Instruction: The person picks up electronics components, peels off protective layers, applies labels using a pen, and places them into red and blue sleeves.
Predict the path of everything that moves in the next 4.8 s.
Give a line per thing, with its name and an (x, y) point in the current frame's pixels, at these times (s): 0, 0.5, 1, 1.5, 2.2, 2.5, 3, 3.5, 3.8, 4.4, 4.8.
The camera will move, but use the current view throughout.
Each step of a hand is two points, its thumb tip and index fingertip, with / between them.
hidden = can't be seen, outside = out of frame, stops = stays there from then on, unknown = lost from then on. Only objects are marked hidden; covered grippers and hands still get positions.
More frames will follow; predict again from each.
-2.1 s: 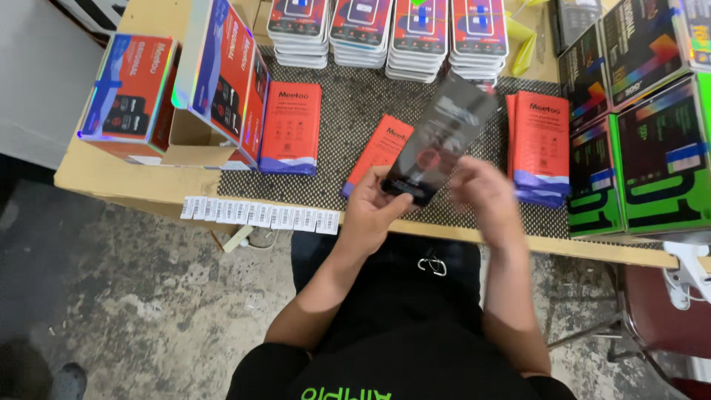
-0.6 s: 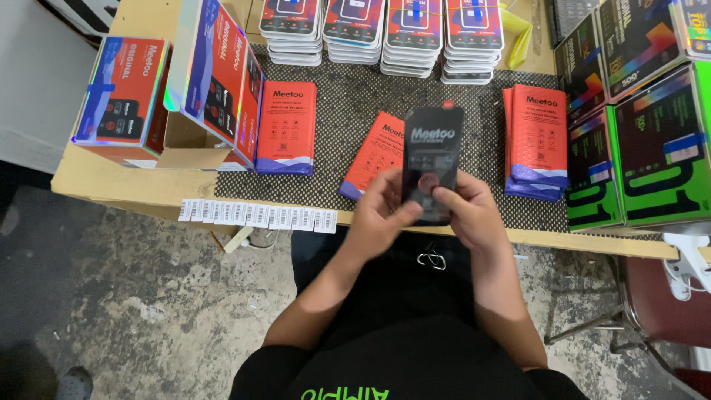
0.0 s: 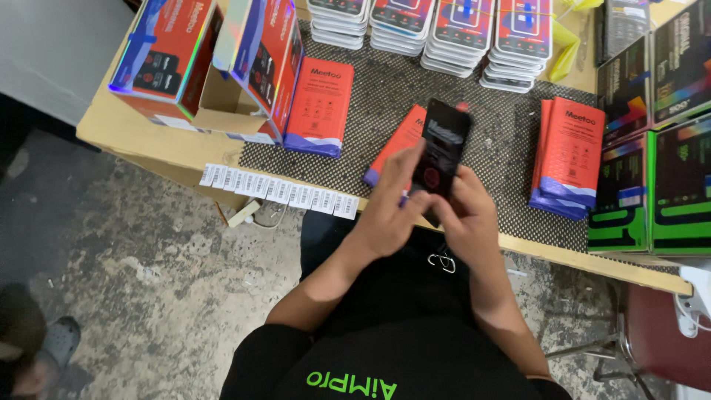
phone screen with yellow backing: (441, 153) (309, 143) (347, 144) (365, 147) (389, 160) (393, 159) (387, 162) (393, 158) (396, 162) (396, 170) (395, 170)
white barcode label: (347, 207) (347, 207) (402, 170) (414, 152) (436, 192) (406, 195) (393, 183) (398, 177) (400, 180) (400, 189) (399, 190)
left hand: (428, 198)/(423, 147) (309, 174)/(318, 138) (333, 171)/(357, 143) (355, 171)/(370, 143) (384, 174)/(388, 155) (385, 174)/(393, 154) (381, 180)/(389, 158) (395, 181)/(387, 149) (396, 177)/(396, 151) (389, 181)/(388, 151) (387, 180)/(386, 152)
right hand: (430, 202)/(432, 180) (375, 243)/(359, 215) (366, 236)/(368, 204) (381, 223)/(379, 180) (429, 210)/(437, 187) (400, 201)/(413, 186) (403, 183)/(434, 173) (494, 189)/(507, 182) (582, 202)/(582, 197) (567, 246)/(586, 232) (559, 228)/(572, 221)

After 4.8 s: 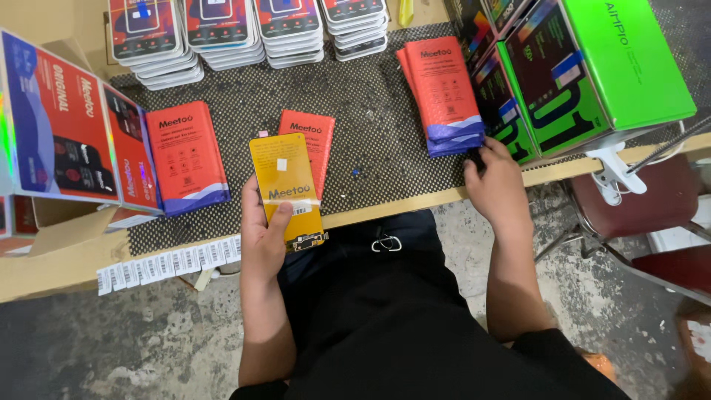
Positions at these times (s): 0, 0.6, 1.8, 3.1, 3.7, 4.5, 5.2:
phone screen with yellow backing: (287, 191) (295, 187) (287, 193) (280, 190) (287, 181) (294, 169) (306, 170)
red and blue sleeve: (312, 144) (312, 144) (312, 144) (312, 144) (312, 144) (312, 144) (319, 178)
white barcode label: (299, 209) (307, 204) (300, 208) (293, 205) (299, 196) (300, 181) (306, 184)
black and clear pen: hidden hidden (463, 81) (356, 99) (356, 99) (377, 116) (355, 143)
left hand: (280, 206)/(271, 177) (291, 202)/(280, 173) (283, 208)/(273, 176) (276, 206)/(265, 174) (290, 199)/(275, 163) (287, 157)/(267, 151) (297, 158)/(276, 168)
right hand: (467, 168)/(477, 154) (457, 161)/(461, 142) (472, 137)/(470, 127) (401, 109)/(400, 104) (393, 119)/(401, 113) (366, 138)/(363, 135) (344, 160)/(336, 162)

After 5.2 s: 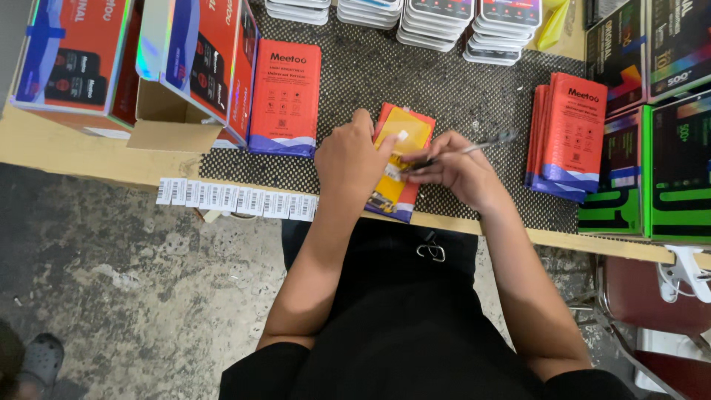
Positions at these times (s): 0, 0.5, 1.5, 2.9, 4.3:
phone screen with yellow backing: (398, 159) (406, 159) (406, 161) (406, 159) (590, 115)
red and blue sleeve: (409, 172) (406, 166) (408, 169) (413, 168) (398, 159)
white barcode label: (392, 172) (407, 172) (408, 172) (407, 171) hidden
black and clear pen: (461, 152) (489, 159) (484, 165) (473, 136) (473, 136)
left hand: (393, 144)/(369, 146) (401, 149)/(378, 147) (399, 152)/(379, 148) (399, 181)/(385, 133) (430, 191)/(409, 116)
right hand: (441, 164)/(431, 162) (422, 184)/(430, 177) (419, 181)/(427, 176) (421, 198)/(425, 173) (580, 150)/(600, 122)

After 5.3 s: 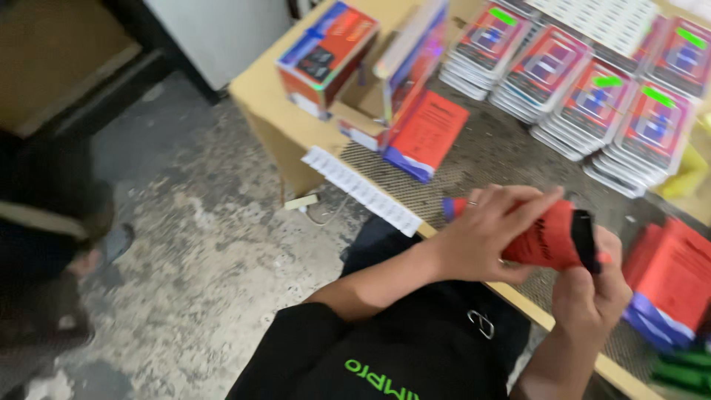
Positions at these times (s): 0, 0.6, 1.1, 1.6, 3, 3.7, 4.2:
red and blue sleeve: (522, 228) (634, 246) (698, 285) (659, 274) (706, 276) stops
red and blue sleeve: (427, 134) (427, 134) (427, 134) (427, 134) (523, 275) (512, 231) (550, 227)
phone screen with yellow backing: hidden hidden hidden hidden hidden (642, 304) (569, 244)
left hand: (540, 273)/(559, 201) (560, 284)/(577, 233) (640, 325)/(651, 291) (665, 318)/(654, 313) (492, 295)/(558, 276) (511, 275)/(523, 220) (518, 279)/(535, 274)
right hand: (582, 271)/(580, 244) (604, 306)/(655, 292) (639, 339)/(694, 326) (630, 304)/(638, 290) (585, 301)/(570, 310) (687, 347)/(697, 347) (628, 238)/(610, 241)

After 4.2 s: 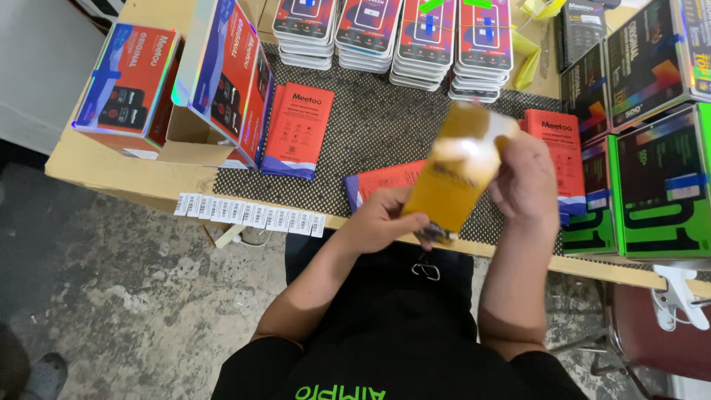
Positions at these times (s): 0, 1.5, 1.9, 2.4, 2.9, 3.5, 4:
phone screen with yellow backing: (458, 172) (357, 160) (355, 171) (366, 174) (385, 150) (408, 157) (422, 170)
left hand: (430, 227)/(441, 215) (410, 232)/(408, 205) (406, 239)/(404, 219) (421, 228)/(414, 231) (423, 221)/(417, 219) (424, 232)/(423, 221) (438, 249)/(439, 240)
right hand: (501, 143)/(489, 153) (441, 210)/(450, 190) (440, 209)/(446, 194) (446, 197)/(464, 185) (451, 198)/(471, 189) (452, 236)/(467, 214) (445, 298)/(414, 274)

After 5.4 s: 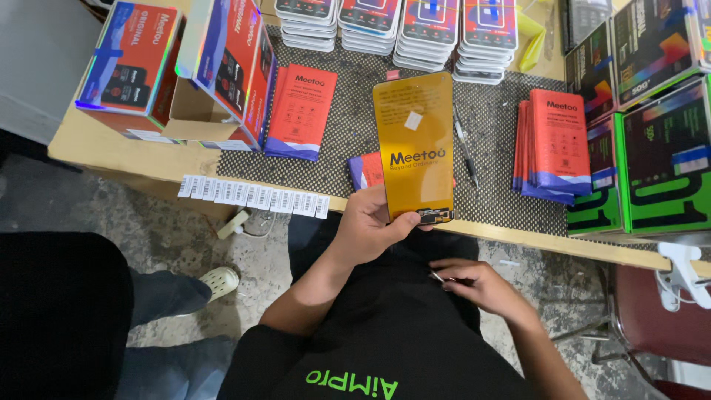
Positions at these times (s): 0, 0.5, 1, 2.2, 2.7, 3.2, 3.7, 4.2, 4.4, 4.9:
phone screen with yellow backing: (416, 150) (414, 151) (411, 148) (411, 149) (406, 147) (406, 142) (415, 140) (401, 132) (395, 126) (406, 115)
silver carabiner keychain: (441, 277) (443, 265) (441, 269) (451, 268) (418, 259) (440, 278) (276, 286) (171, 366) hidden hidden
left hand: (432, 223)/(433, 215) (430, 223)/(430, 213) (424, 219)/(428, 206) (424, 220)/(426, 203) (419, 219)/(423, 204) (412, 209)/(419, 197) (418, 201)/(424, 195) (408, 192)/(412, 180) (401, 190)/(404, 172) (420, 194)/(427, 170)
right hand: (442, 292)/(434, 285) (446, 279)/(445, 272) (449, 284)/(443, 273) (450, 278)/(447, 268) (417, 268)/(415, 262) (441, 328)/(434, 274) (279, 298)/(244, 303) (234, 384)/(211, 372) (314, 338)/(290, 325) (452, 177)/(452, 144)

